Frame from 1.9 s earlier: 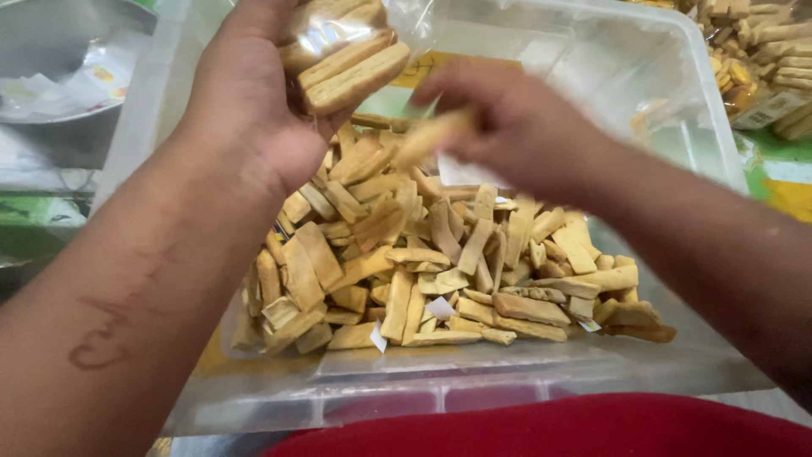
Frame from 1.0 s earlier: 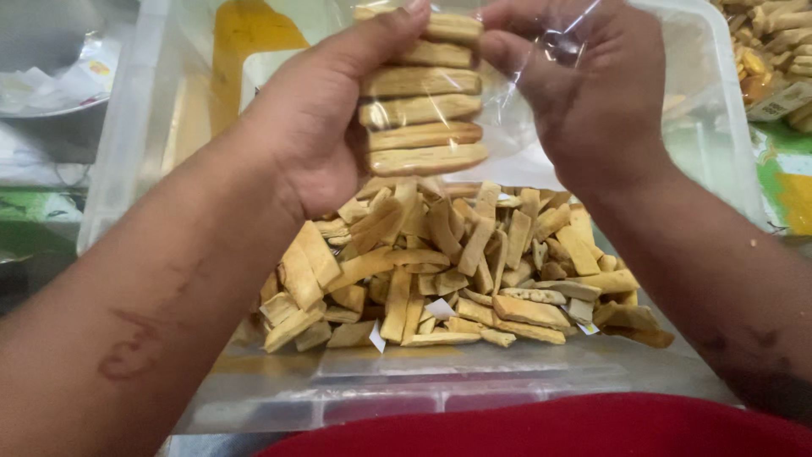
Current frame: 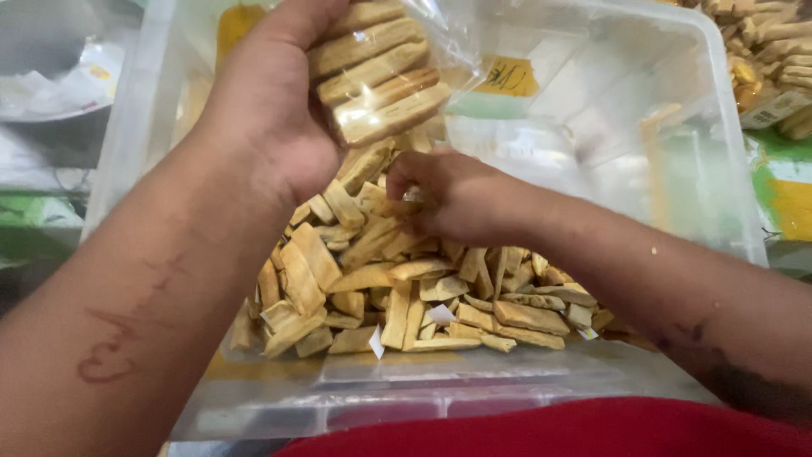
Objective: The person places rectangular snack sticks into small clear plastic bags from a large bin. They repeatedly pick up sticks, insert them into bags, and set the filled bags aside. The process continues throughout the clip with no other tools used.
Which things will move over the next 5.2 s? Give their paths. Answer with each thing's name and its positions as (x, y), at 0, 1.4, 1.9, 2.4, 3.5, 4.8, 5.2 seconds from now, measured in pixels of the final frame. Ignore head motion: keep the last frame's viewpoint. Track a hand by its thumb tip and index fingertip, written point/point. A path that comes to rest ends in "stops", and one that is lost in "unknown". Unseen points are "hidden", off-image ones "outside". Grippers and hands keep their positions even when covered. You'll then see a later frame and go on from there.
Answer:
clear plastic bag of snack sticks: (381, 70) (421, 109) (432, 124) (408, 127) (413, 137) (413, 146) (457, 132)
thin golden snack stick: (396, 206) (514, 34) (484, 69) (467, 82) (457, 92) (443, 104) (463, 85)
left hand: outside/(367, 8) (387, 31)/(421, 56) (415, 50)/(444, 83) (423, 47)/(420, 47) (433, 63)/(443, 75) (456, 108)/(457, 90) (419, 69)/(435, 89)
right hand: (409, 229)/(397, 197) (542, 57)/(544, 22) (507, 91)/(504, 69) (507, 92)/(498, 90) (495, 88)/(501, 67) (477, 108)/(451, 73) (528, 45)/(495, 48)

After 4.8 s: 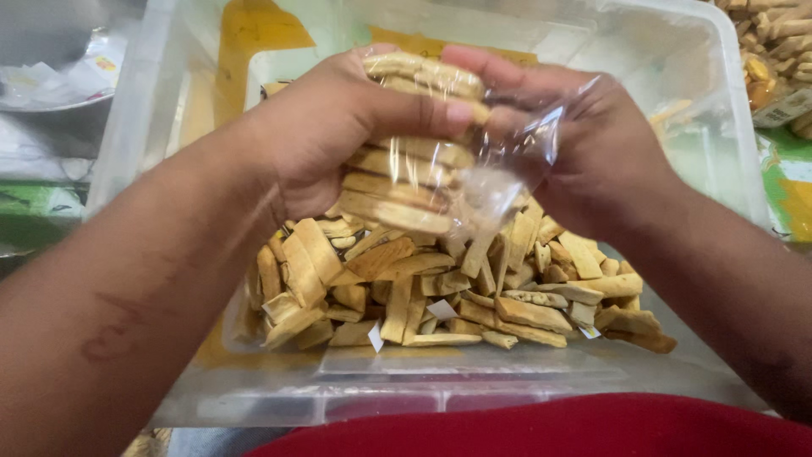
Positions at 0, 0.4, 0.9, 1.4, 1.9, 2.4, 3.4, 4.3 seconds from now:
clear plastic bag of snack sticks: (419, 146) (464, 131) (450, 136) (443, 135) (446, 130) (407, 77) (432, 138) (376, 110)
thin golden snack stick: (450, 104) (470, 85) (471, 94) (458, 92) (454, 73) (415, 56) (440, 98) (503, 125)
left hand: (464, 109)/(465, 89) (426, 68)/(442, 88) (480, 76)/(434, 45) (492, 100)/(450, 50) (444, 86)/(457, 93) (413, 75)/(370, 29) (446, 103)/(434, 86) (389, 85)/(349, 44)
right hand: (485, 109)/(458, 72) (538, 44)/(503, 46) (524, 87)/(474, 60) (505, 103)/(478, 96) (529, 62)/(533, 63) (541, 77)/(544, 49) (494, 116)/(498, 113) (539, 98)/(535, 113)

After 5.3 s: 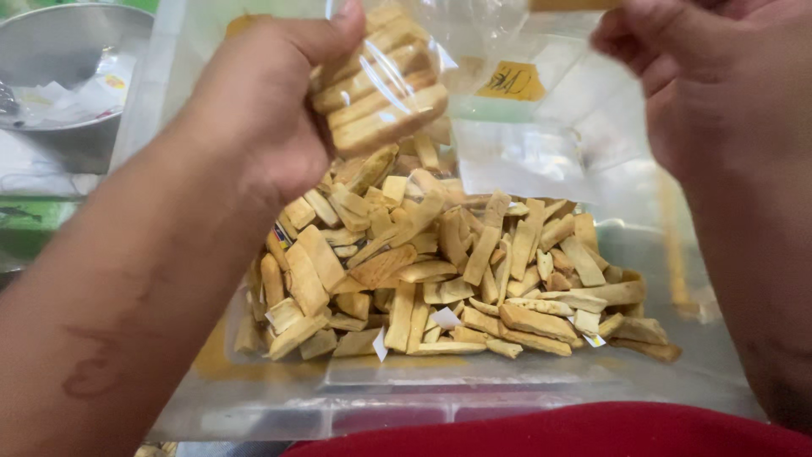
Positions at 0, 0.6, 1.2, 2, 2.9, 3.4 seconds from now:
clear plastic bag of snack sticks: (381, 79) (433, 147) (371, 105) (376, 108) (406, 117) (412, 141)
thin golden snack stick: (574, 4) (447, 105) hidden hidden hidden hidden
wide golden snack stick: hidden hidden hidden (395, 221) (497, 51) (495, 69)
left hand: (354, 16)/(373, 30) (436, 93)/(444, 86) (344, 43)/(360, 42) (343, 42)/(366, 50) (381, 50)/(403, 44) (395, 83)/(418, 80)
right hand: outside (496, 120)/(479, 89) (445, 236)/(421, 206) (410, 238)/(414, 214) (541, 61)/(560, 42) (526, 75)/(545, 57)

